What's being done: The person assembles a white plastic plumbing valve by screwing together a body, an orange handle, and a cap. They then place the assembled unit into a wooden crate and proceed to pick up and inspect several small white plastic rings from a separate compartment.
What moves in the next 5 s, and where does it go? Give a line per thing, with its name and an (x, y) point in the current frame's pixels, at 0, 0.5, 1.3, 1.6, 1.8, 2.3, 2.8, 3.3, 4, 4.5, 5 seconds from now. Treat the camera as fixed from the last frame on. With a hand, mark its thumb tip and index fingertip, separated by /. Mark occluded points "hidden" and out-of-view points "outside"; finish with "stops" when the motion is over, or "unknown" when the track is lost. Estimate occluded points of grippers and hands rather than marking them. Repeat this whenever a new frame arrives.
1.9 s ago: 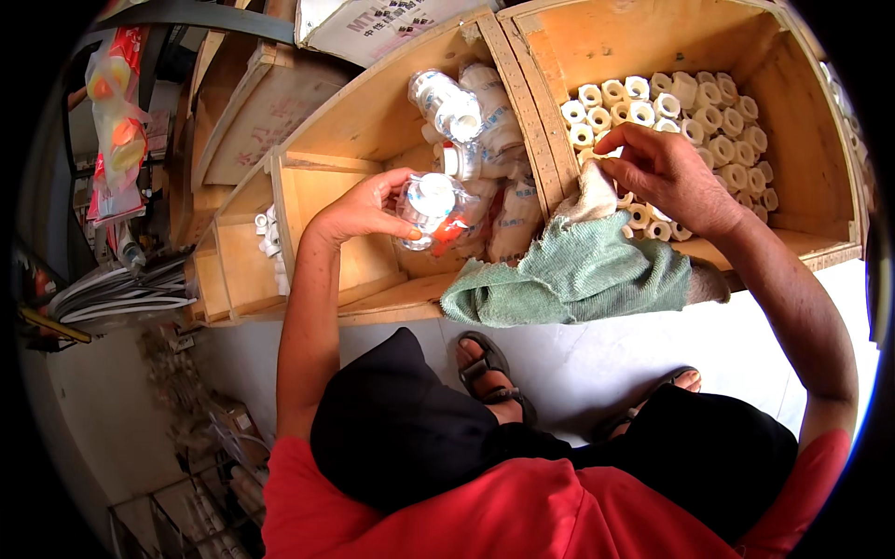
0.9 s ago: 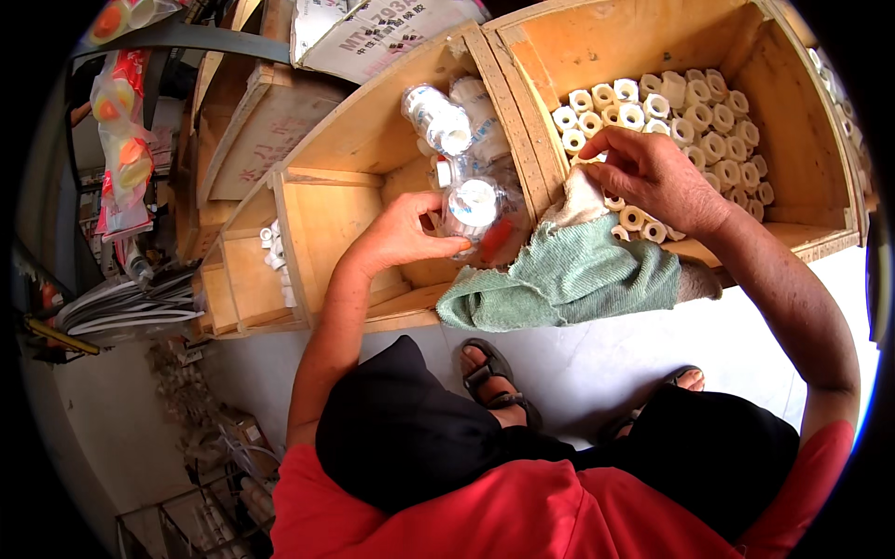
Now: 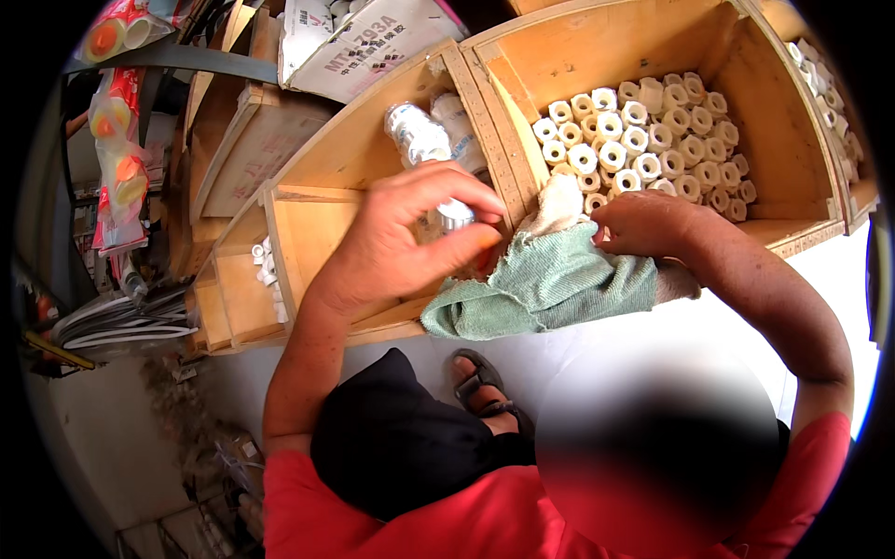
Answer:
green cloth: (543, 288) (601, 290) (600, 289) (603, 289) (599, 290) (598, 290) (597, 290) (591, 292) (595, 294) stops
white plastic hex fitting: (582, 158) (582, 158) (582, 158) (582, 158) (582, 158) (582, 158) (582, 158) (582, 158) (582, 159) (585, 174) (586, 183)
left hand: (492, 240)/(496, 209) (597, 315)/(580, 271) (596, 312)/(583, 269) (595, 313)/(583, 267) (595, 313)/(584, 267) (598, 314)/(583, 267) (598, 313)/(578, 265) (596, 312)/(582, 269) (599, 314)/(577, 274) (593, 317)/(576, 276) (603, 319)/(581, 271)
right hand: (602, 246)/(602, 233) (604, 256)/(602, 244) (606, 252)/(610, 247) (605, 250)/(609, 247) (604, 251)/(609, 247) (608, 245)/(612, 237) (599, 94)/(597, 89) (582, 146)/(574, 148) (583, 151)/(576, 143) (587, 161)/(581, 156) (589, 161)/(592, 159)

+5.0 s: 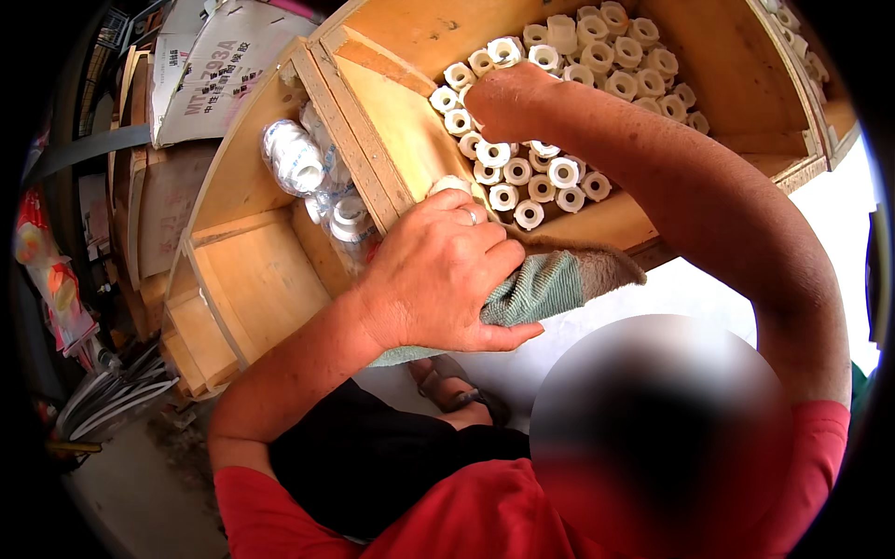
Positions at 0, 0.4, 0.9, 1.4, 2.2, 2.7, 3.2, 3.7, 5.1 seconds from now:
green cloth: (520, 293) (491, 290) (482, 292) (485, 277) (485, 289) (461, 267) (470, 261) stops
brown towel: (607, 270) (605, 264) (605, 268) (652, 234) (609, 239) stops
white plastic hex fitting: (492, 152) (492, 152) (492, 152) (492, 152) (492, 152) (492, 152) (492, 152) (486, 155) (516, 213)
left hand: (532, 319)/(494, 270) (502, 306)/(496, 231) (455, 274)/(447, 262) (446, 268)/(427, 257) (456, 275)/(448, 252) (512, 311)/(537, 253) (501, 318)/(531, 258) (509, 326)/(533, 268) (522, 336)/(536, 266)
right hand: (498, 125)/(503, 121) (578, 238)/(611, 219) (612, 248)/(621, 234) (714, 189)/(716, 185) (776, 129)/(767, 113) (523, 102)/(520, 99) (480, 116)/(490, 120) (510, 147)/(509, 146) (520, 214)/(524, 208)

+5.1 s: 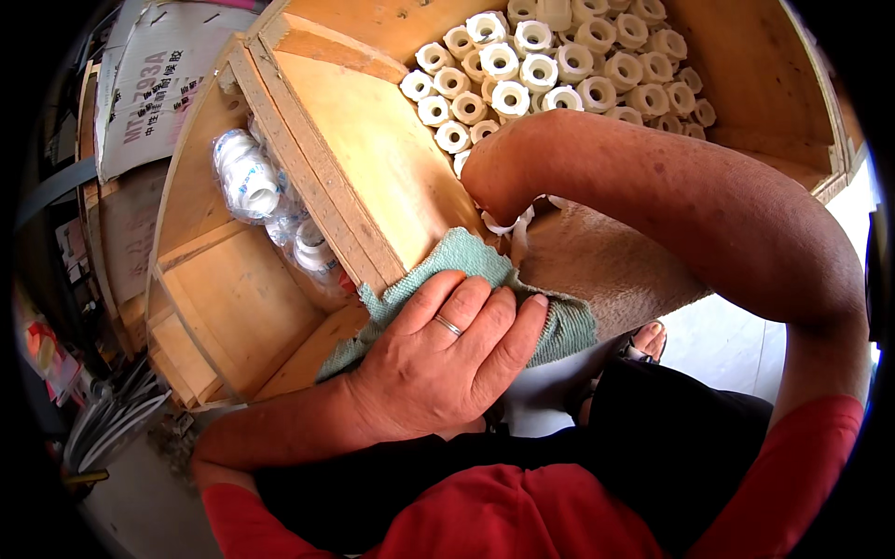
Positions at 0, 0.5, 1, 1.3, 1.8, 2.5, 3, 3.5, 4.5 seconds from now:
white plastic hex fitting: (510, 99) hidden hidden hidden (473, 183) stops
left hand: (516, 369)/(531, 296) (485, 361)/(529, 294) (487, 357)/(533, 293) stops
right hand: (506, 216)/(510, 206) (508, 105)/(494, 100) (516, 118)/(502, 109) (511, 116)/(502, 116) (473, 159)/(467, 160) (546, 157)/(527, 145) (531, 153)/(521, 147) (490, 129)/(481, 123) (461, 128)/(460, 123)

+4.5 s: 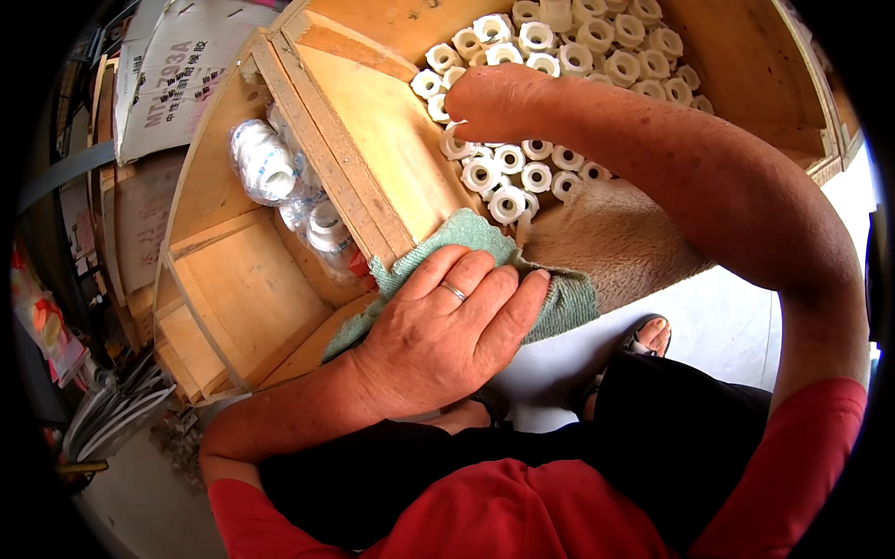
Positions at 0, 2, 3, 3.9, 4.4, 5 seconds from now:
white plastic hex fitting: hidden hidden hidden (436, 58) (421, 87) (423, 87)
right hand: (470, 124)/(469, 120) (468, 102)/(447, 101) (502, 35)/(501, 38) (455, 47)/(455, 44) (442, 71)/(440, 86) (449, 27)/(442, 28)

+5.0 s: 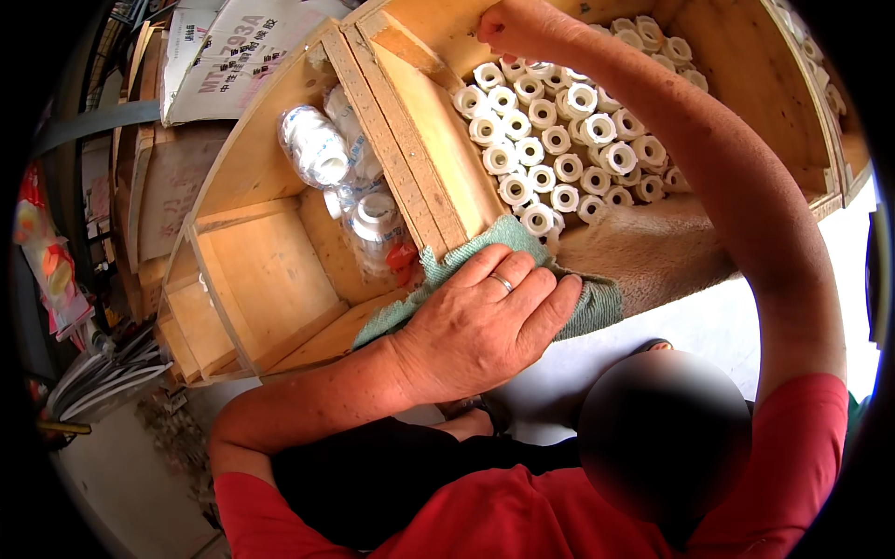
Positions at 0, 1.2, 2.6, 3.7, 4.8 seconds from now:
left hand: (522, 341)/(563, 279) (520, 339)/(563, 279) (543, 341)/(574, 272) (409, 33)/outside (428, 29)/outside
right hand: (496, 48)/(488, 48) (505, 61)/(501, 63) (584, 34)/(579, 34) (581, 58)/(569, 54) (586, 68)/(579, 66)

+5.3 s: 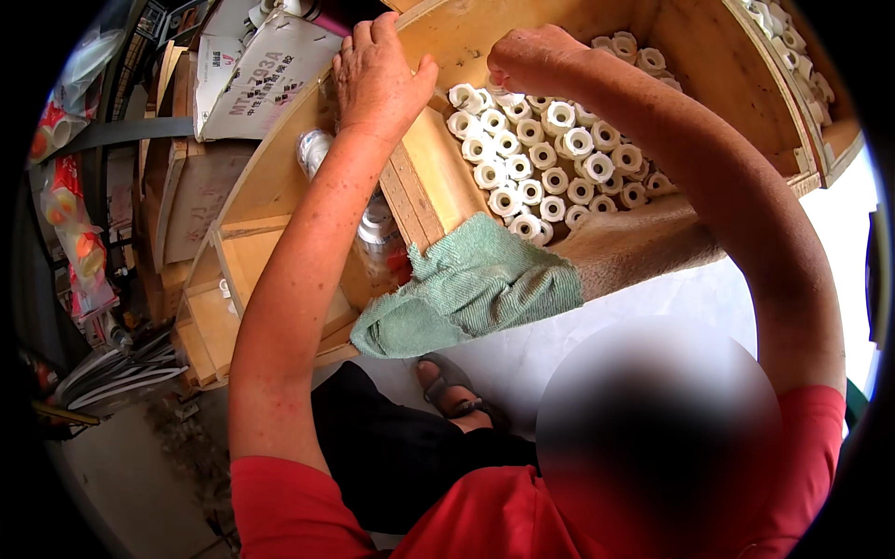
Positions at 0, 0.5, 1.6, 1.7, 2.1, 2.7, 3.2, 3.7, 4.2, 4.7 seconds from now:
white plastic hex fitting: (578, 141) (578, 141) (578, 141) (578, 141) (578, 141) (578, 141) (578, 141) (577, 143) (542, 154) (520, 159)
right hand: (513, 78)/(512, 78) (509, 110)/(502, 107) (528, 71)/(521, 74) (548, 73)/(543, 75) (564, 104)/(552, 92) (518, 122)/(520, 123) (535, 132)/(540, 137) (587, 130)/(574, 122) (550, 134)/(547, 132) (532, 146)/(540, 145)

